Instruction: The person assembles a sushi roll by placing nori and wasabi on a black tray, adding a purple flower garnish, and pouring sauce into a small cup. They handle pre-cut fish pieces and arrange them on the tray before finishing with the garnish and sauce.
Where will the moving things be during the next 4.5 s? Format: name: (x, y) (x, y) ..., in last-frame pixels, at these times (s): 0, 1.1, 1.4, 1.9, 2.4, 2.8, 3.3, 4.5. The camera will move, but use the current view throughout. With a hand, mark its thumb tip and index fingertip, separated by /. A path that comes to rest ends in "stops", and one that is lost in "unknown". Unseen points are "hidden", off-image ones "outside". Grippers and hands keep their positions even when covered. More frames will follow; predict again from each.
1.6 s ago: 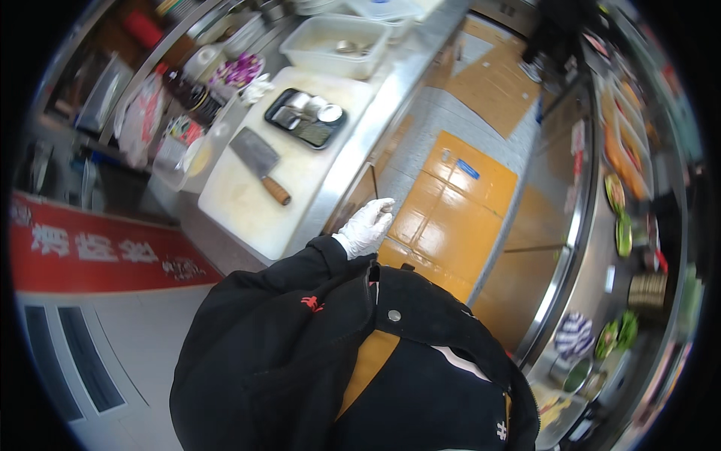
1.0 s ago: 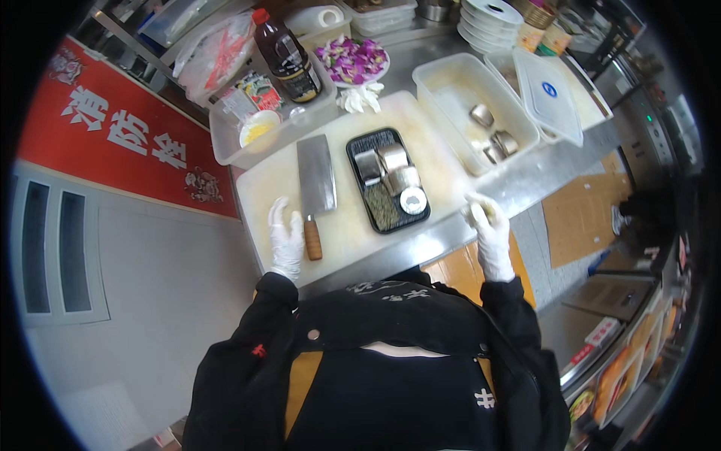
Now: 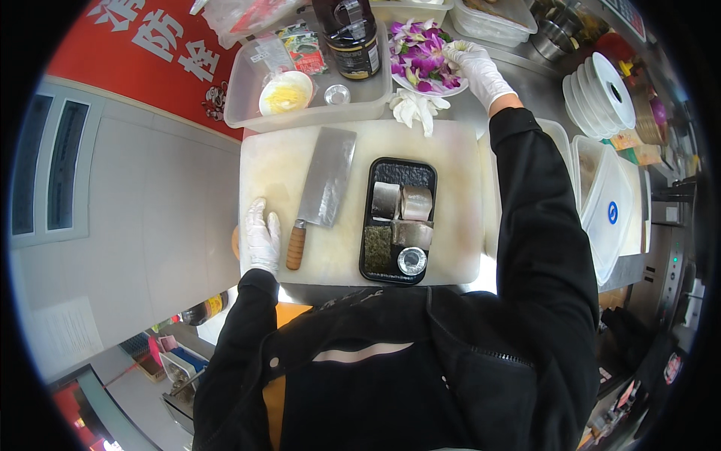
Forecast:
purple orchid flower: hidden (399, 182) (403, 171) stops
green parsley sprig: hidden hidden hidden hidden (461, 35) (353, 150) (355, 164) (386, 168)
left hand: (270, 217)/(262, 201) (274, 216)/(265, 199) (272, 218)/(264, 203) (272, 221)/(263, 204) (270, 216)/(262, 201) (360, 184)/(340, 142) (357, 146)/(366, 151) (379, 169)/(387, 157)
right hand: (441, 49)/(441, 48) (406, 179)/(405, 173) (411, 153)/(407, 141) (451, 38)/(457, 34) (468, 25)/(463, 22) (360, 136)/(360, 143) (409, 171)/(411, 154) (412, 170)/(412, 165)

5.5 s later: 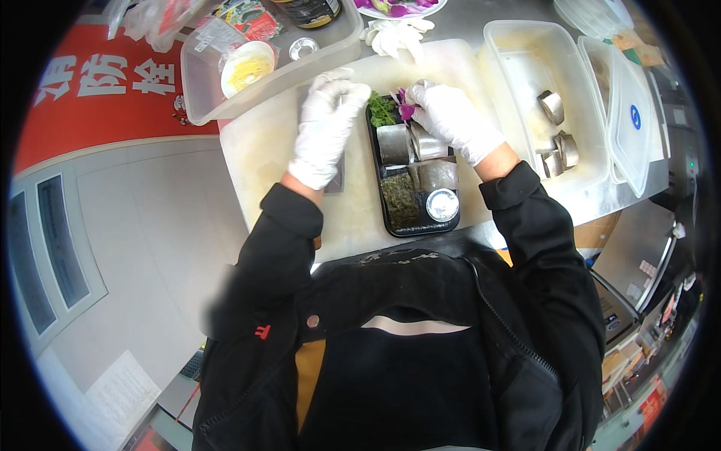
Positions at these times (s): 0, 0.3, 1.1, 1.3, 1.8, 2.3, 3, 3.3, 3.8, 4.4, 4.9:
left hand: (365, 95)/(365, 94) (292, 97)/(295, 86) (251, 100)/(264, 91) (257, 102)/(274, 89) (345, 148)/(384, 129) (571, 295)/(580, 292) (628, 331)/(627, 328) (659, 298)/(655, 303) (685, 298)/(677, 303) unknown
right hand: (414, 107)/(411, 100) (416, 108)/(412, 98) (414, 104)/(403, 84) (387, 117)/(375, 89) (441, 200)/(434, 182) (589, 342)/(586, 329) (618, 350)/(618, 343) (649, 324)/(650, 316) (673, 321)/(674, 315) (691, 302)/(692, 292) unknown

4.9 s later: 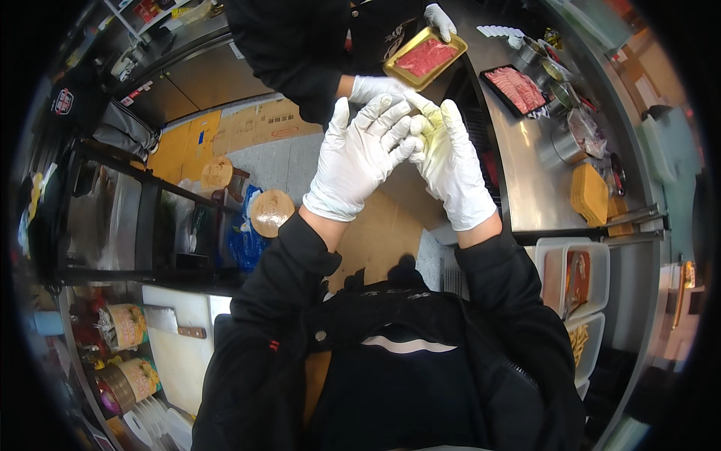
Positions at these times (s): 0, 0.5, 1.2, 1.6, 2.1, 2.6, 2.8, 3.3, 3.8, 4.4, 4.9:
left hand: (336, 101)/(387, 95) (356, 42)/(395, 31) (370, 22)/(396, 19) (383, 16)/(409, 16) (407, 15)/(432, 19) (396, 34)/(430, 35) (375, 46)/(407, 48) (333, 73)/(370, 67) (303, 148)/(329, 143) (325, 117)/(345, 117) (338, 117)/(354, 119)
right hand: (450, 98)/(406, 96) (452, 38)/(414, 34) (447, 23)/(418, 20) (458, 22)/(426, 17) (474, 30)/(440, 22) (469, 41)/(430, 38) (436, 50)/(408, 53) (404, 66)/(386, 67) (522, 47)/(511, 36) (552, 25)/(546, 19) (556, 20)/(552, 17)

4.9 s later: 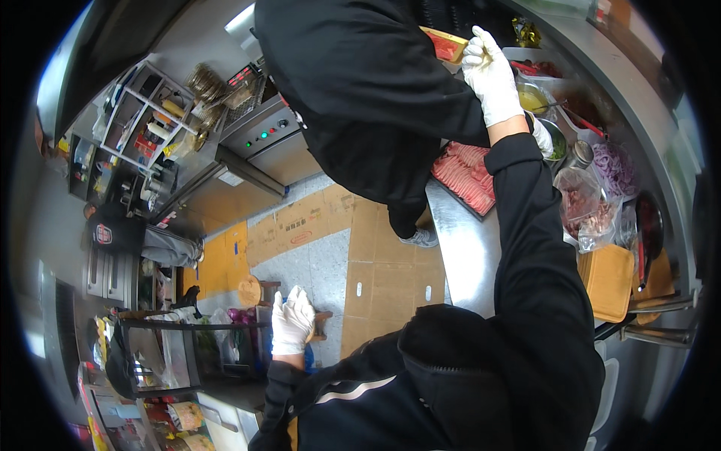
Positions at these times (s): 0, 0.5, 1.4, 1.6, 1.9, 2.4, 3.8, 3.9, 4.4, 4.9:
left hand: (276, 295)/(296, 286) (273, 300)/(291, 288) (264, 320)/(283, 308) (264, 320)/(283, 308) (262, 318)/(281, 306) (253, 340)/(268, 326) outside outside outside outside
right hand: (482, 32)/(474, 29) (489, 32)/(476, 24) (474, 29)/(456, 21) (462, 26)/(447, 20) (451, 25)/(434, 19) (301, 242)/(296, 235) (323, 409)/(304, 413) (317, 431)/(300, 436) outside outside

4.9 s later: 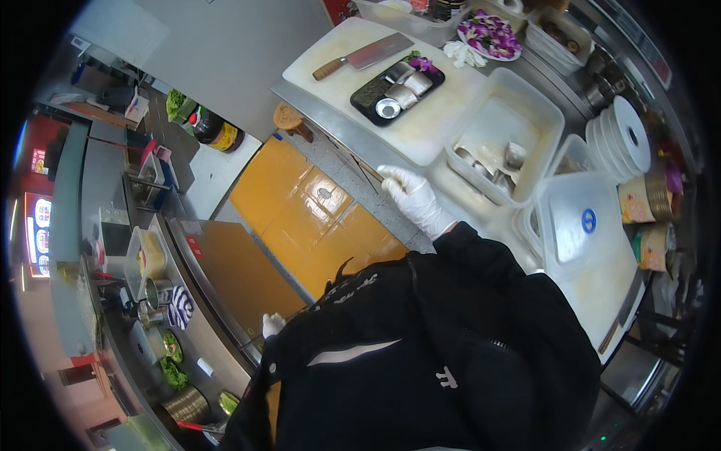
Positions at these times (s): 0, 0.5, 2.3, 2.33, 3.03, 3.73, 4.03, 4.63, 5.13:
green parsley sprig: (412, 58) (412, 58) (413, 56) (413, 56) (419, 70) stops
left hand: (266, 309)/(273, 302) (268, 128)/(276, 128) (413, 53)/(420, 58) (413, 52)/(420, 58) (423, 69)/(440, 68) (418, 70)/(420, 72) (417, 71)/(422, 71) (421, 74)/(427, 74) (420, 68)/(428, 70)
right hand: (389, 186)/(383, 171) (421, 132)/(437, 116) (429, 76)/(436, 63) (429, 76)/(435, 66) (430, 72)/(435, 70) stops

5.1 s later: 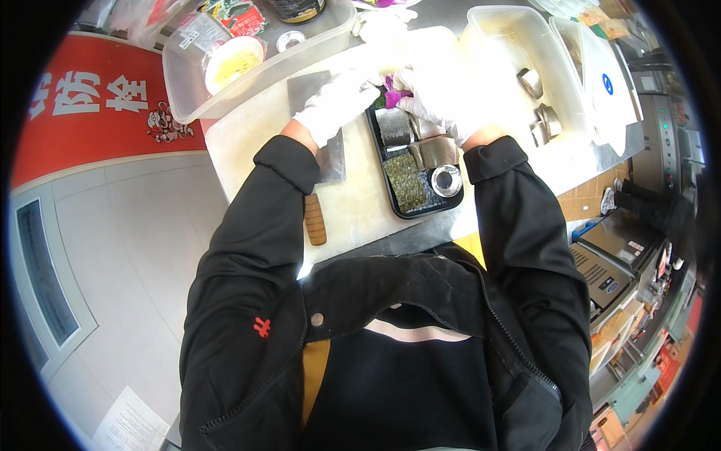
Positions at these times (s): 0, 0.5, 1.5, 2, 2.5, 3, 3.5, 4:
dark sauce bottle with red cap: (297, 9) (297, 9) (297, 9) (297, 9) (297, 9) (297, 9) (297, 9) outside
left hand: (375, 92)/(374, 82) (390, 97)/(383, 85) (397, 96)/(394, 93) (284, 125)/(284, 109) (285, 176)/(269, 155) (284, 178)/(268, 158) (282, 180)/(269, 160) (289, 177)/(272, 157)
right hand: (405, 91)/(406, 80) (403, 87)/(392, 70) (483, 141)/(484, 131) (481, 139)/(483, 130) (484, 144)/(481, 130) (494, 27)/(483, 24) (451, 20)/(442, 8) outside

